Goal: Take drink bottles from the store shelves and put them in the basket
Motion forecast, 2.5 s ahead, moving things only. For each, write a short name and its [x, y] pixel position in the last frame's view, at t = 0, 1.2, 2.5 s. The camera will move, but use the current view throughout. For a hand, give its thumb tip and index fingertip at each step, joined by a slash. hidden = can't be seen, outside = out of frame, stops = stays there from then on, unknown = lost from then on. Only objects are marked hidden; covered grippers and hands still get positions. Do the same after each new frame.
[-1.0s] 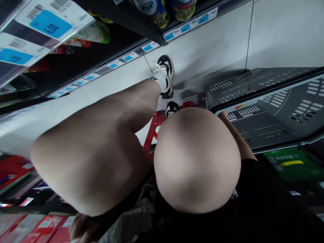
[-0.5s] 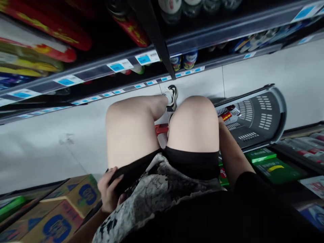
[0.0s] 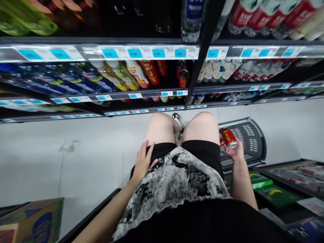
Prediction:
red drink can with yellow lettering: [229, 138] [206, 113] [182, 87]
left hand: [156, 157]/[153, 144] [148, 121]/[145, 116] [148, 121]/[147, 117]
right hand: [235, 137]/[226, 138] [214, 104]/[201, 104] [181, 93]/[182, 82]

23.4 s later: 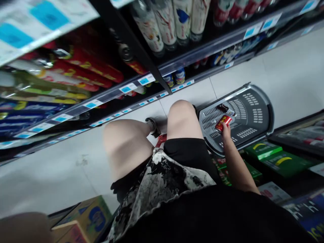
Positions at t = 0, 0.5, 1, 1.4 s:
red drink can with yellow lettering: [223, 123] [221, 116] [154, 116] [148, 112]
right hand: [221, 122]/[223, 122] [221, 117]/[218, 114] [151, 111]/[153, 113] [145, 121]/[149, 108]

